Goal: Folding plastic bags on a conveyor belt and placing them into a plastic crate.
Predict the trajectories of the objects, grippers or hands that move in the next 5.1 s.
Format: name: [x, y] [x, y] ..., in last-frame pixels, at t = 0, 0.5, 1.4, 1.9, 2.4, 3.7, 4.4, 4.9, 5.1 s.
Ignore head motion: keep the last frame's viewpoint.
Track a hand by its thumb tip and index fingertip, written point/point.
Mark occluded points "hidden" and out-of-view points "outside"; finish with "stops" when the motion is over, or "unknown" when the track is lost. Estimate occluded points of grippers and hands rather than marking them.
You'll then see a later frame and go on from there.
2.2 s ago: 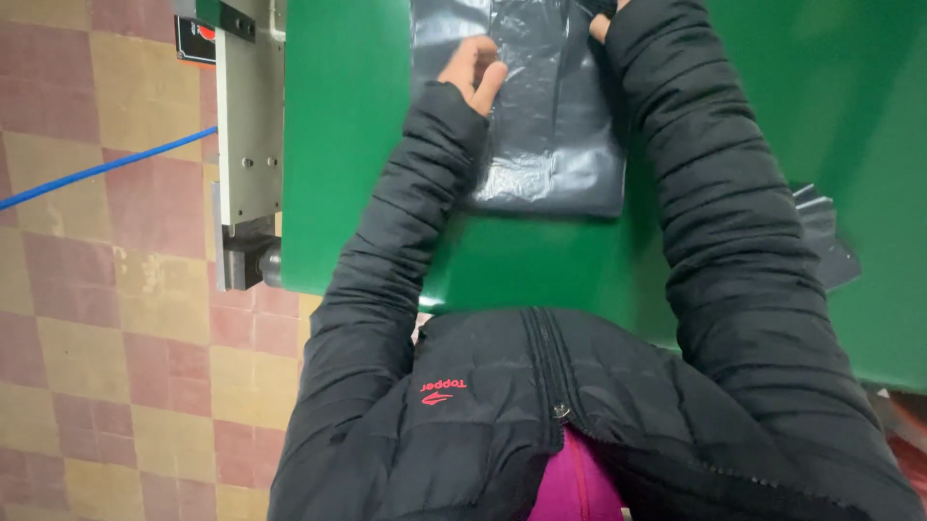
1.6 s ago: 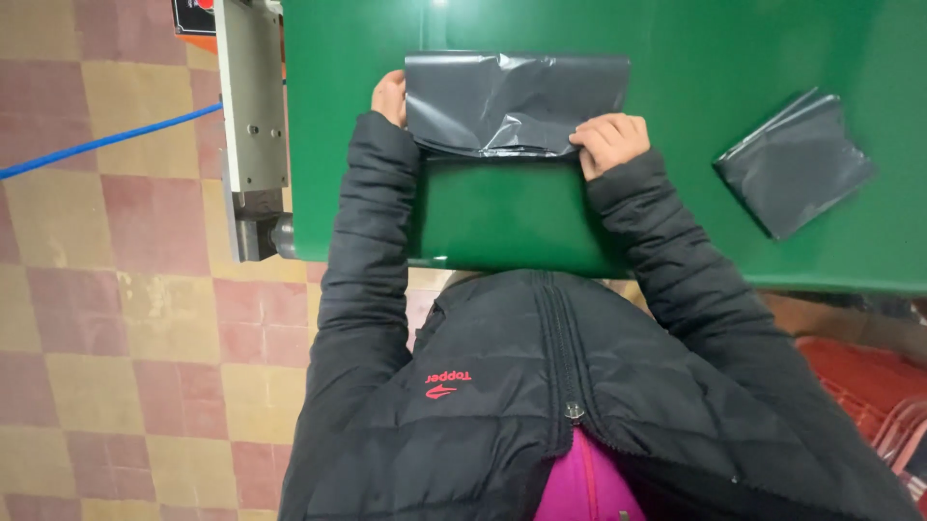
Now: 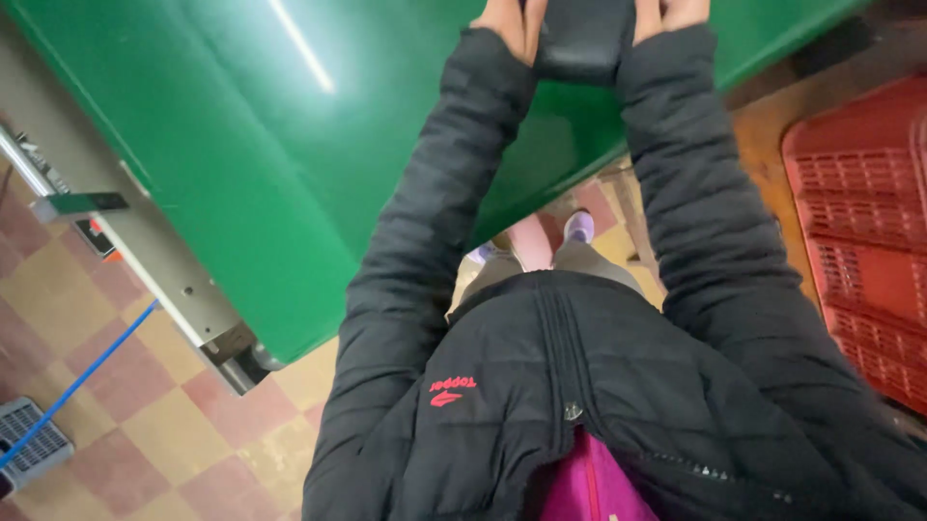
dark gray plastic bag: [582, 36] [555, 35] [823, 187] [774, 178] [852, 134] [847, 203] stops
dark gray plastic bag: hidden hidden hidden hidden hidden outside [426, 72] [428, 36] [428, 41]

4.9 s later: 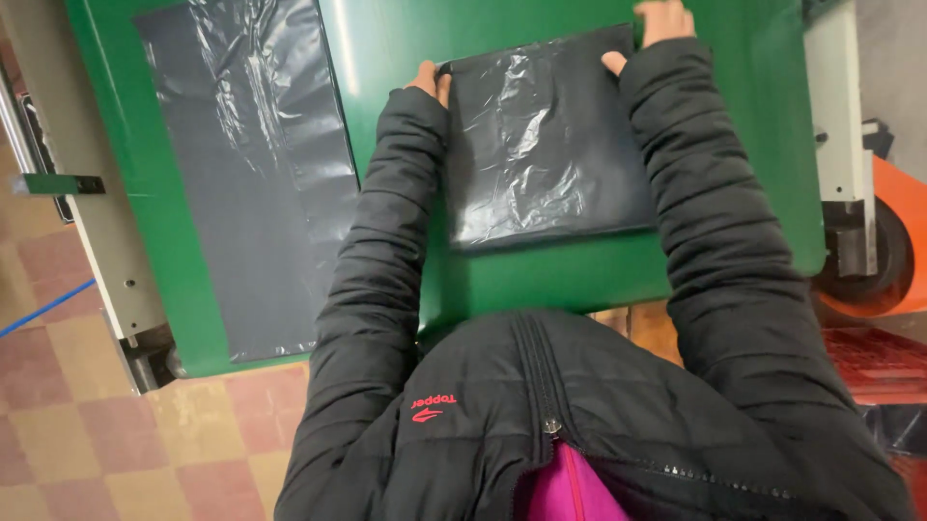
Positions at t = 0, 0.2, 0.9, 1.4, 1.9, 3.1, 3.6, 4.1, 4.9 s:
dark gray plastic bag: [547, 140] [546, 144] [530, 155] [597, 169] [623, 173] [628, 240] stops
dark gray plastic bag: [253, 174] [253, 174] [253, 174] [253, 174] [253, 174] [375, 234] [427, 179] [433, 178] [394, 193]
left hand: [445, 75]/[432, 74] [447, 71]/[429, 62] [421, 165]/[444, 142] [526, 237]/[520, 231] [567, 167]/[555, 168] [401, 375]/[392, 358] [309, 153]/[304, 151] [322, 113]/[304, 101] [281, 225]/[285, 199]
right hand: [607, 55]/[634, 20] [593, 62]/[614, 20] [605, 179]/[601, 173] [569, 240]/[556, 210] [635, 190]/[619, 174] [473, 332]/[461, 315] [481, 136]/[481, 109] [445, 104]/[455, 70] [434, 223]/[426, 218]

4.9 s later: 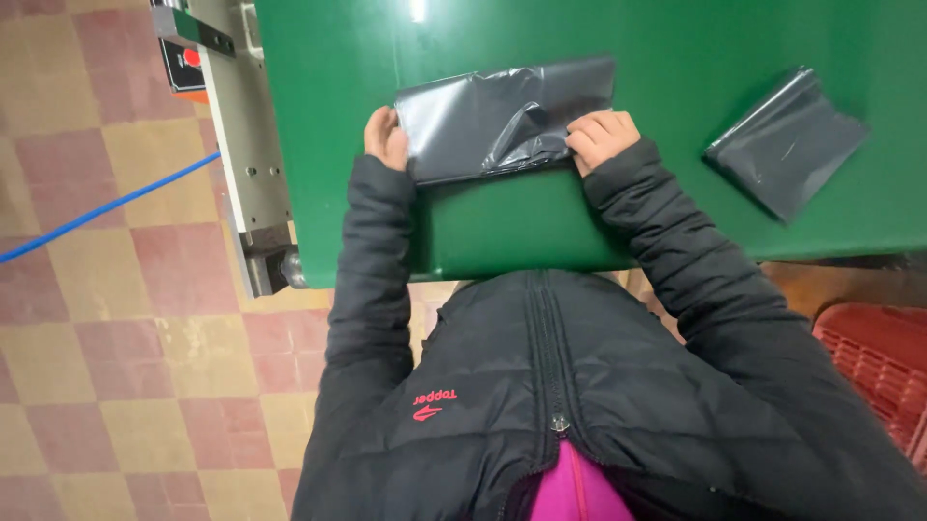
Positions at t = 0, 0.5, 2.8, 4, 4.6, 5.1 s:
dark gray plastic bag: [504, 120] [548, 121] outside outside stops
left hand: [399, 135]/[400, 108] [507, 192]/[507, 185] [913, 242]/outside [765, 269]/[738, 270] [782, 287]/[757, 279] [767, 277]/[789, 244]
right hand: [576, 151]/[571, 142] [529, 202]/[510, 184] outside unknown

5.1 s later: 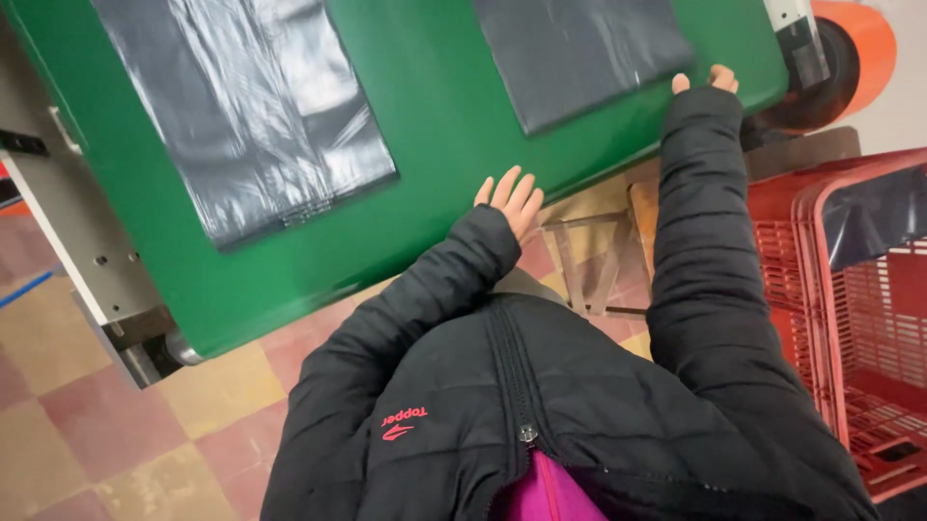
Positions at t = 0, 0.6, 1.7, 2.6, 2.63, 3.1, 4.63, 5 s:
dark gray plastic bag: [582, 51] [531, 115] [474, 46] [474, 62] [476, 58] [514, 73] [529, 86] [529, 86]
dark gray plastic bag: [253, 109] [253, 109] [253, 109] [253, 109] [253, 109] [253, 109] [358, 164] [359, 118]
left hand: [533, 226]/[536, 189] [492, 227]/[500, 209] [404, 12]/outside [421, 154]/[419, 132] [422, 154]/[420, 138] [465, 94]/[462, 106] [342, 294]/[340, 287] [254, 142]/[294, 133]
right hand: [674, 79]/[714, 65] [644, 143]/[660, 113] unknown

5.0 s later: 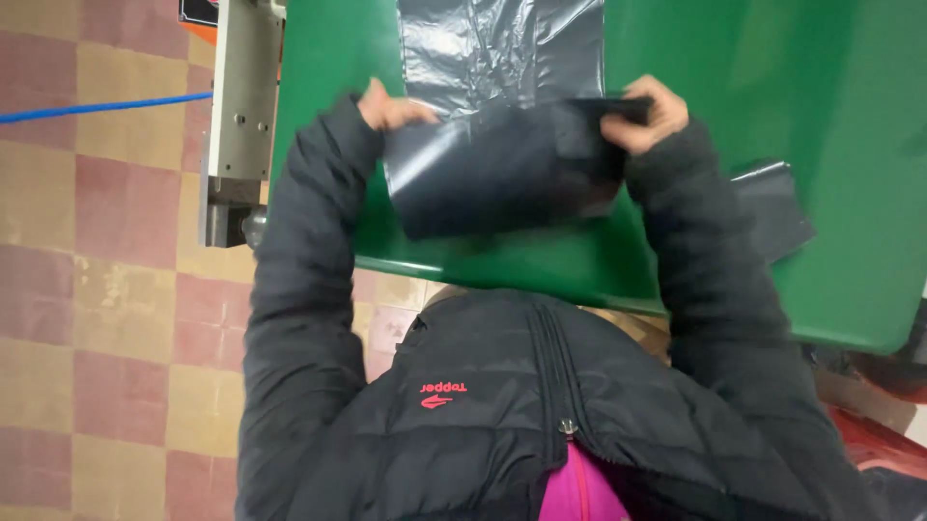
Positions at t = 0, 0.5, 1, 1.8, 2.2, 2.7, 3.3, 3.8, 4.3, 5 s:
dark gray plastic bag: [503, 130] [489, 94] [489, 94] [495, 120] [534, 141] [556, 149] [631, 129] [639, 124] [687, 209] [649, 285]
left hand: [394, 114]/[432, 119] [405, 27]/[377, 9] [438, 65]/[460, 55] [432, 183]/[430, 174] [500, 156]/[491, 145] [534, 122]/[529, 107] [635, 74]/[624, 61] [636, 82]/[618, 63] [677, 194]/[695, 181] [632, 314]/[693, 296]
right hand: [604, 124]/[620, 105] [561, 6]/outside unknown

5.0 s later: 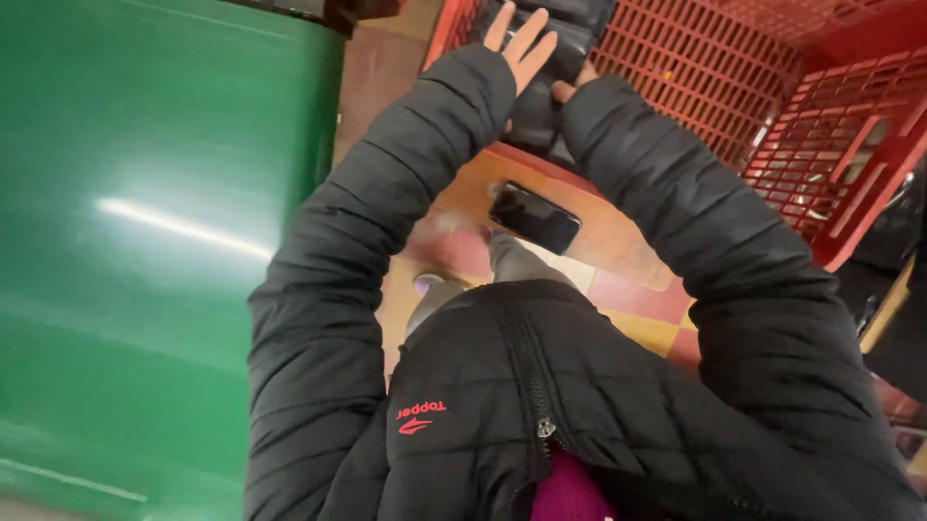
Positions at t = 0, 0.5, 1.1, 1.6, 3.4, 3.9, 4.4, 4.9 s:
dark gray plastic bag: [553, 65] [564, 37] [803, 106] stops
left hand: [507, 106]/[556, 33] [522, 56]/[565, 11] [466, 164]/[432, 169] [467, 101]/[451, 35] outside [319, 35]/[263, 6] [443, 73]/[445, 74] outside
right hand: [557, 74]/[580, 44] [562, 66]/[612, 19] [530, 73]/[539, 58] outside outside outside [460, 84]/[435, 72] outside

